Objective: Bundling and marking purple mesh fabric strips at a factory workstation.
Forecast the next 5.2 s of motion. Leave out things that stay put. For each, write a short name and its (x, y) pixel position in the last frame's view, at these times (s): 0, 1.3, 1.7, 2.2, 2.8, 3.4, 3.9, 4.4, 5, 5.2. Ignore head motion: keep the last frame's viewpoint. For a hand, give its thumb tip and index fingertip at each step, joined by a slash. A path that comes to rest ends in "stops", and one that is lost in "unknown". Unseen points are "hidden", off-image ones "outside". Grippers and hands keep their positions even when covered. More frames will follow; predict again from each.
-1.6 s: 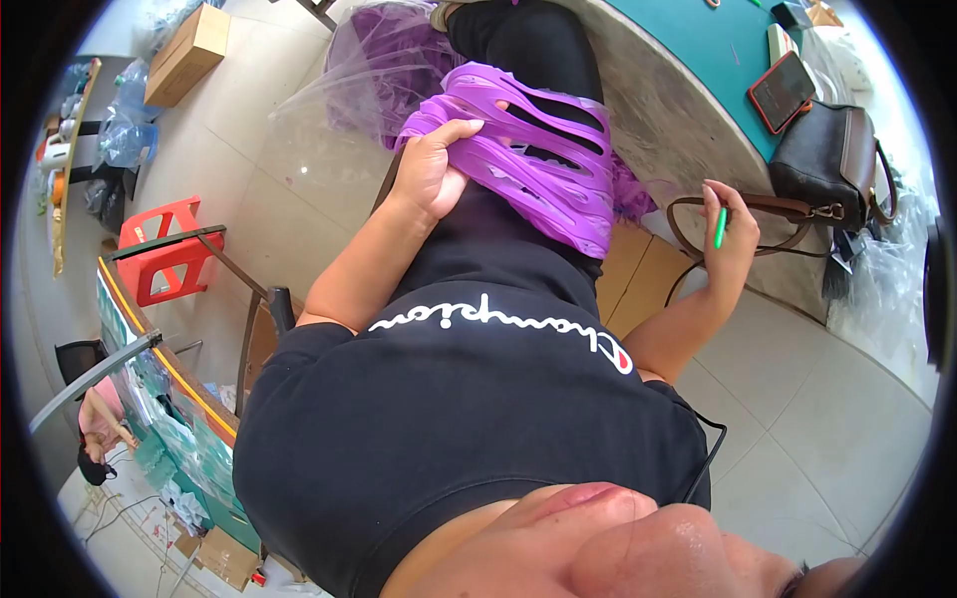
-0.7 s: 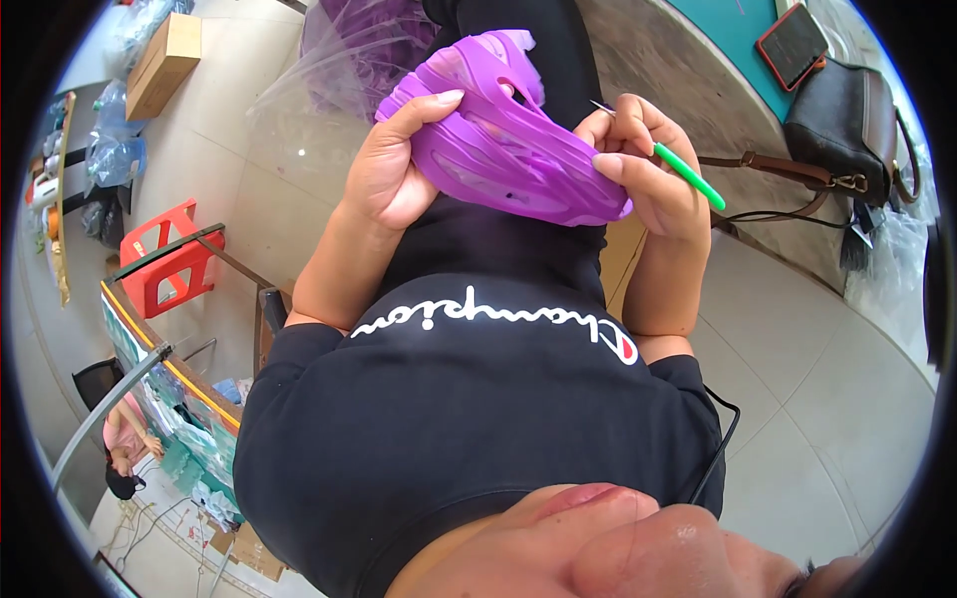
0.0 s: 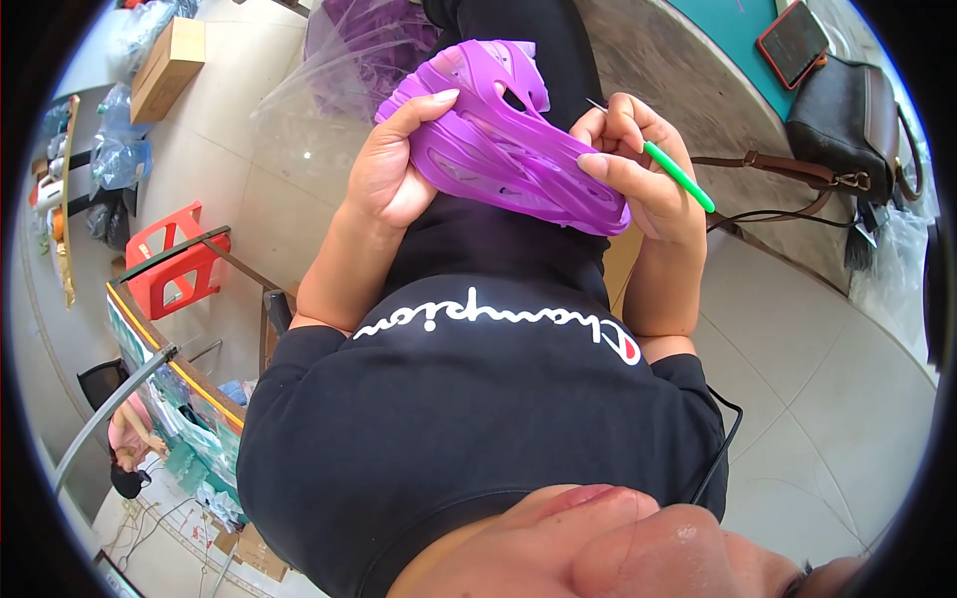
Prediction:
stack of purple cut-out mesh pieces: (501, 145) (501, 146) (505, 134) (494, 130) (498, 131) (488, 127) (487, 122) (484, 115) stops
green-handled pick tool: (668, 167) (670, 168) (697, 179) (632, 118) (663, 111) (641, 130) (641, 135) (637, 150) (617, 153) (609, 165)
left hand: (443, 93)/(467, 73) (444, 95)/(464, 76) (476, 109)/(493, 78) (493, 126)/(493, 82) (503, 134)/(492, 76) (500, 127)/(485, 70) (489, 132)/(477, 71) (485, 127)/(480, 77) (504, 145)/(491, 83) (502, 144)/(487, 84)
right hand: (593, 163)/(634, 146) (592, 164)/(639, 144) (700, 121)/(664, 100) (584, 111)/(569, 98) (616, 96)/(595, 92) (588, 116)/(570, 104) (595, 111)/(576, 100) (596, 128)/(579, 118) (570, 137)/(554, 131) (546, 140)/(545, 134)

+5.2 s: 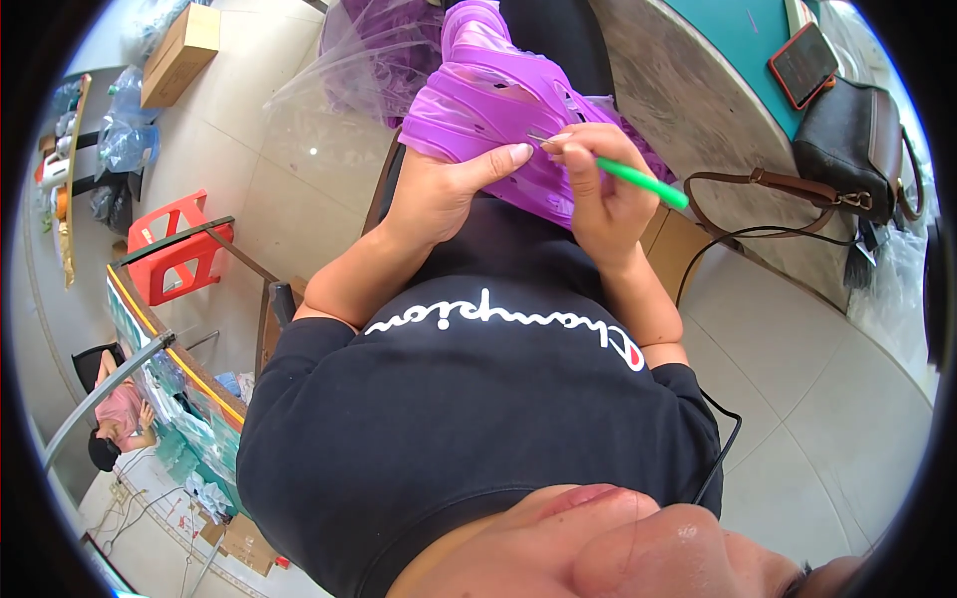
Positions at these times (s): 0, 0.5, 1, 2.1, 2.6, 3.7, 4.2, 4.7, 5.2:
stack of purple cut-out mesh pieces: (508, 112) (507, 115) (504, 108) (519, 125) (500, 117) (503, 108) (502, 111) (514, 115) (531, 122)
green-handled pick tool: (625, 173) (665, 173) (610, 196) (837, 359) (651, 187) (631, 164) (666, 165) (667, 183) (824, 382)
left hand: (524, 147)/(511, 88) (525, 145)/(507, 85) (542, 151)/(532, 107) (451, 76)/(453, 59) (473, 120)/(472, 72) (513, 115)/(509, 81) (513, 112)/(509, 78) (511, 103)/(512, 77) (463, 73)/(473, 64)
right hand: (567, 146)/(565, 141) (623, 138)/(601, 131) (548, 134)/(581, 146) (858, 325)/(851, 335) (614, 151)/(625, 140) (582, 141)/(580, 131) (622, 137)/(609, 130) (614, 123)/(644, 149) (852, 370)/(849, 369)

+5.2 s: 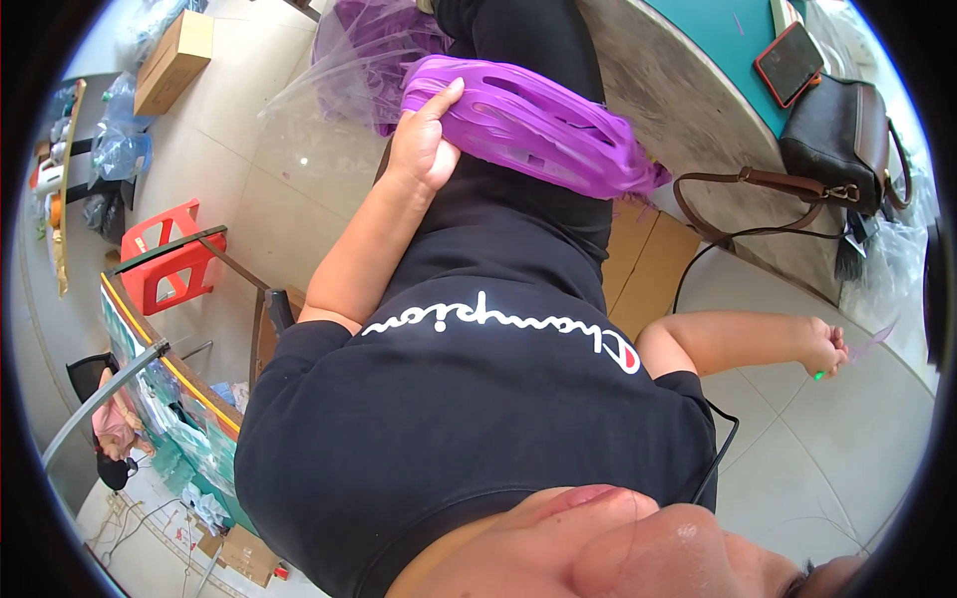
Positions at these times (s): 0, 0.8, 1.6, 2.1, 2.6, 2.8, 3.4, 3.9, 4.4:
stack of purple cut-out mesh pieces: (523, 127) (508, 117) (505, 119) (519, 122) (517, 120) (522, 121) (523, 117) (523, 121) (517, 112)
green-handled pick tool: (819, 374) (635, 163) (603, 180) (645, 174) (569, 209) (663, 212) (825, 325) (716, 203) (623, 146)
left hand: (456, 80)/(466, 71) (517, 129)/(523, 96) (520, 138)/(526, 97) (525, 128)/(524, 86) (531, 142)/(531, 100) (509, 120)/(513, 89) (471, 86)/(477, 73) (509, 131)/(523, 121) (514, 121)/(531, 118)
right hand: (847, 361)/(844, 359) (601, 143)/(559, 143) (558, 136)/(547, 139) (612, 131)/(595, 136) (566, 125)/(585, 165) (683, 129)/(678, 176) (841, 276)/(832, 285) (710, 150)/(679, 146) (569, 134)/(570, 126)

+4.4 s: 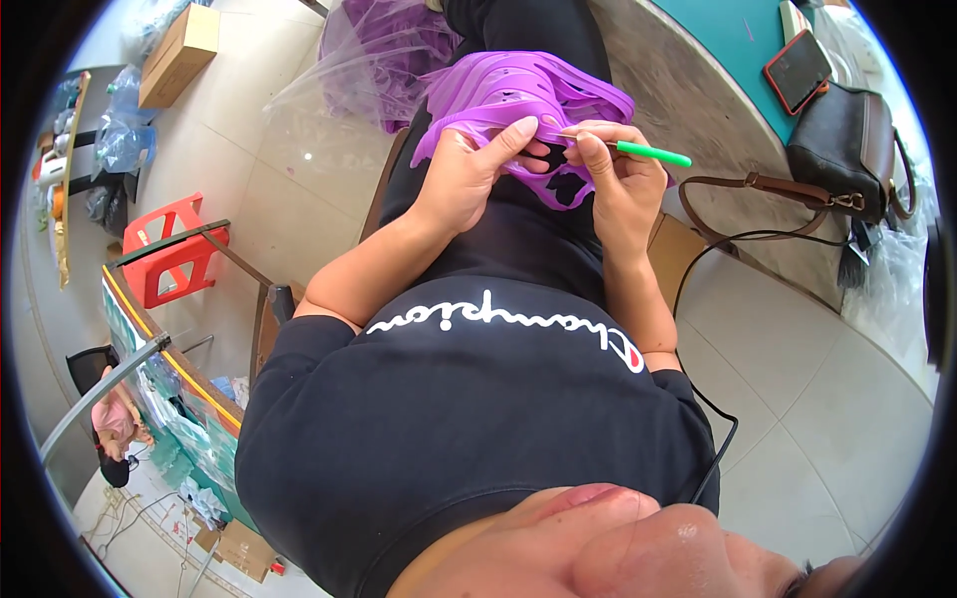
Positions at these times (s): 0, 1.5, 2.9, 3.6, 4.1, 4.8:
green-handled pick tool: (636, 149) (857, 343) (650, 182) (605, 209) (781, 245) (656, 147)
left hand: (528, 120)/(544, 118) (488, 87)/(507, 87) (540, 142)/(539, 103) (540, 145)/(534, 106) (532, 135)/(528, 95) (557, 143)/(531, 96)
right hand: (582, 136)/(583, 128) (856, 305)/(852, 301) (599, 159)/(598, 153) (563, 162)/(572, 157) (758, 187)/(758, 188) (613, 128)/(608, 124)

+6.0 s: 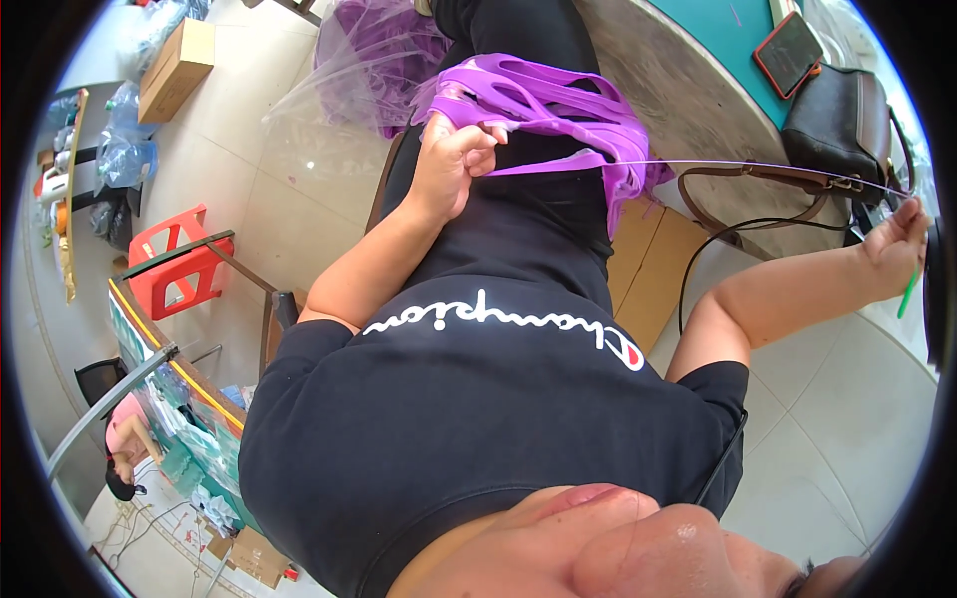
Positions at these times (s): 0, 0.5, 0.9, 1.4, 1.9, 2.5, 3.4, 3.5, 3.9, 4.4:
stack of purple cut-out mesh pieces: (546, 114) (526, 104) (542, 116) (523, 108) stops
green-handled pick tool: (911, 284) (663, 105) (758, 217) (623, 135) (628, 148) (614, 176) (593, 173) (590, 185) (610, 157) (644, 156)
left hand: (490, 142)/(493, 102) (577, 161)/(558, 109) (525, 125)/(503, 76) (523, 130)/(497, 79) (529, 136)/(495, 80) (523, 141)/(497, 84) (525, 152)/(504, 102) (525, 149)/(503, 99) (544, 146)/(509, 75) (523, 139)/(516, 93)
right hand: (920, 210)/(913, 215) (607, 64)/(670, 86) (784, 201)/(692, 178) (572, 128)/(573, 116) (576, 140)/(577, 132) (559, 150)/(568, 142) (548, 161)/(556, 154) (554, 162)/(560, 154) (554, 138)/(574, 135) (574, 144)/(617, 141)

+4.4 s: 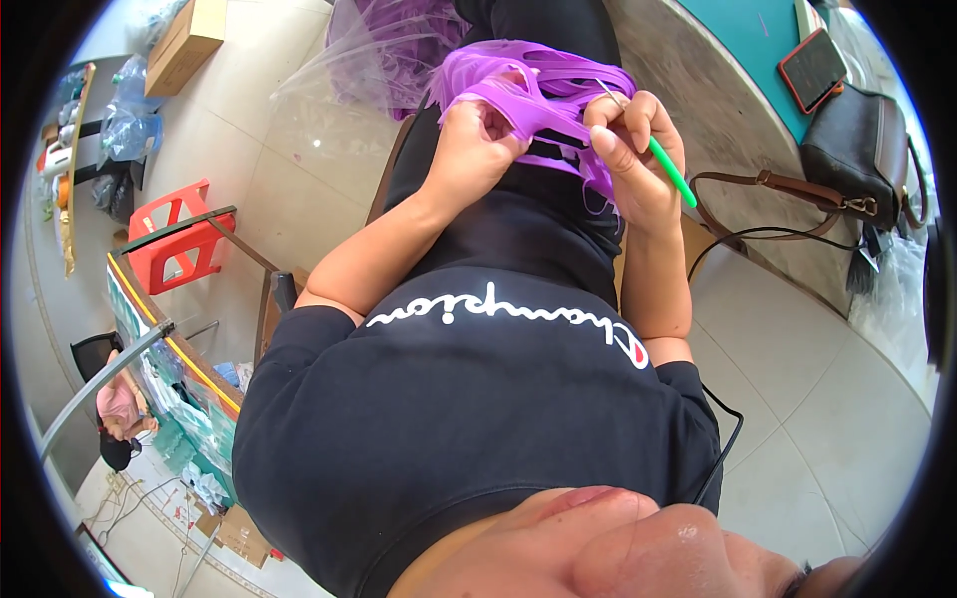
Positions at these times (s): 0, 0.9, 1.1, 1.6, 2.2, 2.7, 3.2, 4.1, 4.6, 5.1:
stack of purple cut-out mesh pieces: (538, 99) (557, 104) (557, 108) (535, 111) (527, 119) (517, 113) (516, 140) (510, 137) (503, 109) (520, 126)
green-handled pick tool: (662, 158) (798, 300) (768, 259) (717, 204) (683, 186) (623, 230) (691, 278) (654, 148) (643, 87) (685, 116)
left hand: (538, 131)/(533, 84) (476, 71)/(500, 72) (461, 73)/(481, 69) (445, 99)/(452, 84) (441, 84)/(462, 76) (413, 76)/(438, 62) (395, 89)/(419, 68) (419, 86)/(441, 61) (391, 75)/(422, 37) (459, 51)/(461, 28)
right hand: (591, 140)/(635, 141) (791, 258)/(799, 264) (858, 398)/(856, 397) (691, 180)/(701, 196) (669, 147)/(657, 151) (590, 188)/(630, 200) (642, 246)/(678, 260) (629, 105)/(648, 131) (584, 67)/(625, 84) (645, 58)/(631, 60)

